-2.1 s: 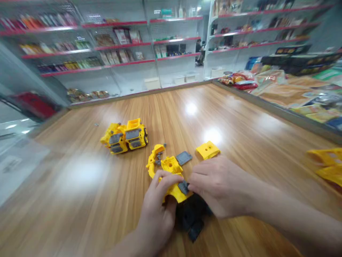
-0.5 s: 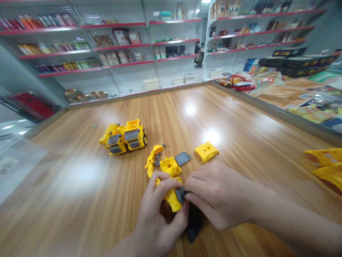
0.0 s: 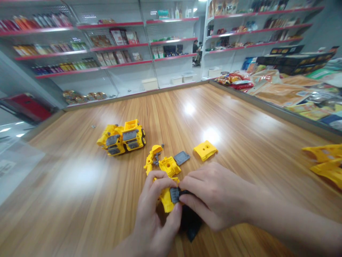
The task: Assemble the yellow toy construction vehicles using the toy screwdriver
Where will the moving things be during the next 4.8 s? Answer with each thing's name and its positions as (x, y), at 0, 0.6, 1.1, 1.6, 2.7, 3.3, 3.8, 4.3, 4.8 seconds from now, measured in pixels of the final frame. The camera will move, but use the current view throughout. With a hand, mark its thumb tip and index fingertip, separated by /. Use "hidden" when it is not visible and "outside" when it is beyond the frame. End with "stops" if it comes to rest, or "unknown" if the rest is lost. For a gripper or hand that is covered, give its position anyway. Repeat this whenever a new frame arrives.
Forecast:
yellow toy truck cab: (168, 197) (169, 197) (169, 199) (168, 199) (169, 200) (170, 200) (170, 200) (169, 195) (173, 190)
left hand: (176, 201)/(177, 188) (176, 203)/(177, 192) (176, 203)/(177, 191) (175, 203)/(177, 193) (175, 203)/(177, 192) (178, 205)/(179, 194) (177, 205)/(180, 193) (177, 202)/(169, 181) (182, 194)/(173, 175)
right hand: (186, 198)/(189, 200) (188, 203)/(193, 206) (187, 202)/(191, 204) (187, 202)/(193, 205) (187, 203)/(190, 205) (189, 206)/(193, 205) (188, 205)/(194, 209) (188, 198)/(191, 201) (193, 190)/(195, 194)

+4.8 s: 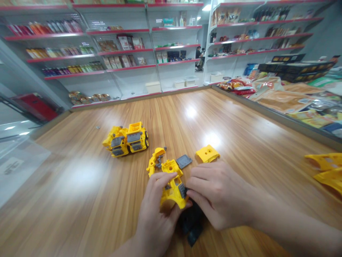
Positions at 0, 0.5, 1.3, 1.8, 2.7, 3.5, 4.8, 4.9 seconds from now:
yellow toy truck cab: (175, 193) (173, 193) (174, 192) (173, 195) (172, 189) (179, 173) (188, 185) (188, 185)
black wheeled toy chassis: (192, 221) (192, 221) (192, 221) (192, 221) (192, 221) (192, 221) (186, 217) (186, 217)
left hand: (184, 197)/(176, 178) (178, 196)/(178, 179) (171, 195)/(175, 178) (167, 198)/(176, 180) (168, 193)/(167, 176) (175, 199)/(160, 174) (181, 202)/(184, 198) (180, 202)/(183, 199)
right hand: (195, 194)/(197, 198) (192, 192)/(196, 202) (192, 190)/(194, 196) (191, 193)/(193, 199) (189, 177)/(194, 185) (185, 182)/(182, 159) (200, 171)/(181, 165) (199, 173)/(182, 169)

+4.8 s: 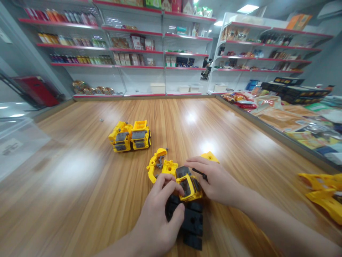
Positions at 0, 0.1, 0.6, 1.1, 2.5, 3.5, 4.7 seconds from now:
yellow toy truck cab: (189, 188) (188, 188) (188, 187) (187, 187) (178, 191) (178, 189) (200, 181)
black toy screwdriver: (200, 173) (198, 176) (197, 174) (212, 164) (204, 171) (199, 178) (206, 159)
gray toy roof plate: (183, 171) (183, 171) (188, 168) (196, 169) (190, 189) (187, 191) (206, 186)
black wheeled toy chassis: (188, 218) (188, 218) (208, 229) stops
left hand: (181, 204)/(184, 200) (180, 203)/(183, 201) (178, 204)/(181, 202) (181, 198)/(181, 200) (184, 202)/(180, 178) (180, 204)/(188, 197) (165, 187)/(168, 171)
right hand: (201, 176)/(184, 167) (200, 178)/(183, 172) (197, 174)/(194, 177) (199, 163)/(196, 167) (188, 177)/(186, 175) (184, 181)/(181, 175) (206, 161)/(195, 172)

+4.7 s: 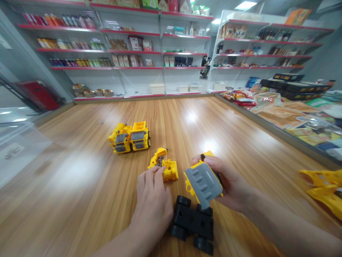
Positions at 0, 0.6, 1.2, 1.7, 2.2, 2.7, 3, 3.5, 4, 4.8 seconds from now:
yellow toy truck cab: (199, 180) (200, 181) (196, 188) (185, 189) (185, 190) (183, 183) (179, 182) (172, 189) (171, 192) (172, 193)
black toy screwdriver: (204, 158) (203, 161) (204, 167) (201, 172) (201, 172) (203, 169) (202, 171) (185, 184) (192, 187) (188, 193)
gray toy roof plate: (204, 185) (195, 186) (190, 195) (182, 200) (182, 200) (181, 192) (178, 191) hidden hidden (173, 201)
yellow toy excavator arm with base: (163, 165) (166, 165) (170, 166) stops
small gray toy screw: hidden hidden (172, 181) (172, 185) (171, 187) hidden hidden hidden (180, 189) (182, 193)
left hand: (165, 187)/(167, 171) (162, 191)/(175, 178) (170, 181)/(174, 177) (168, 185)/(174, 180) (167, 188)/(174, 185) (174, 193)/(177, 178) (173, 193)/(172, 181) (172, 195)/(182, 187) (175, 196)/(180, 182) (176, 197)/(181, 192)
right hand: (204, 160)/(194, 171) (197, 164)/(190, 169) (194, 177)/(188, 177) (188, 184)/(182, 179) (188, 184)/(180, 178) (190, 179)/(181, 171) (188, 176)/(181, 167) (191, 187)/(191, 192) (192, 190)/(186, 191) (193, 194)/(189, 195)

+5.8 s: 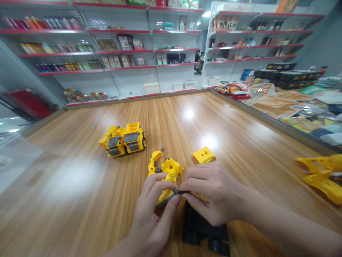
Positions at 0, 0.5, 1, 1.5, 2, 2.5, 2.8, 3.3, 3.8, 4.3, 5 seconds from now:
yellow toy truck cab: (166, 193) (169, 196) (168, 195) (170, 197) (170, 198) (170, 198) (171, 198) (171, 198) (170, 196) (172, 193) (170, 189)
black toy screwdriver: (184, 192) (184, 193) (184, 195) hidden hidden hidden hidden hidden hidden hidden (188, 186)
gray toy roof plate: (166, 201) (169, 205) (168, 204) (169, 206) (170, 206) (170, 206) (171, 206) (171, 206) (171, 205) (171, 203) (171, 200)
small gray toy screw: (176, 192) (179, 196) stops
left hand: (173, 196)/(177, 190) (174, 200)/(180, 193) (174, 201)/(179, 196) (176, 203)/(180, 198) (177, 202)/(181, 198) (176, 201)/(181, 197) (177, 201)/(181, 197) (176, 202)/(182, 197) (176, 200)/(178, 190) (175, 204)/(184, 202) (175, 198)/(180, 196)
right hand: (188, 194)/(184, 195) (189, 194)/(185, 195) (190, 196)/(186, 198) (187, 200)/(189, 203) (188, 199)/(190, 201) (186, 198)/(192, 201) (188, 199)/(191, 202) (188, 199)/(193, 202) (189, 201)/(196, 205) (188, 203)/(202, 213) (187, 190)/(197, 201)

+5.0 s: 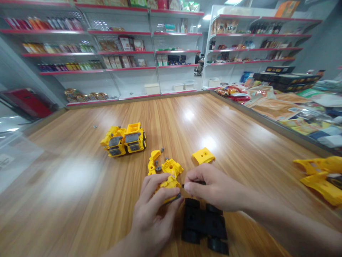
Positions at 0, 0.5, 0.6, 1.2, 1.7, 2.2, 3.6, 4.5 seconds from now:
yellow toy truck cab: (170, 188) (169, 192) (168, 192) (168, 193) (171, 194) (172, 195) (183, 187) (193, 162)
black toy screwdriver: (188, 186) (189, 190) (188, 191) (182, 194) hidden hidden (190, 188) (211, 171)
gray toy roof plate: (171, 199) (170, 200) (168, 201) (169, 202) (171, 203) (172, 203) (174, 187) (201, 151)
black wheeled toy chassis: (205, 225) (205, 225) (205, 225) (205, 225) (205, 225) (205, 225) (205, 225) (178, 189)
left hand: (175, 198)/(180, 196) (174, 196)/(176, 191) (174, 195)/(176, 190) (176, 197)/(178, 191) (177, 200)/(181, 195) (177, 199)/(181, 195) (167, 188)/(167, 177) (176, 194)/(163, 172)
right hand: (187, 189)/(196, 200) (189, 195)/(184, 196) (189, 195)/(183, 196) (187, 193)/(183, 195) (187, 197)/(192, 199) (187, 196)/(190, 197) (179, 202)/(172, 177) (196, 153)/(199, 165)

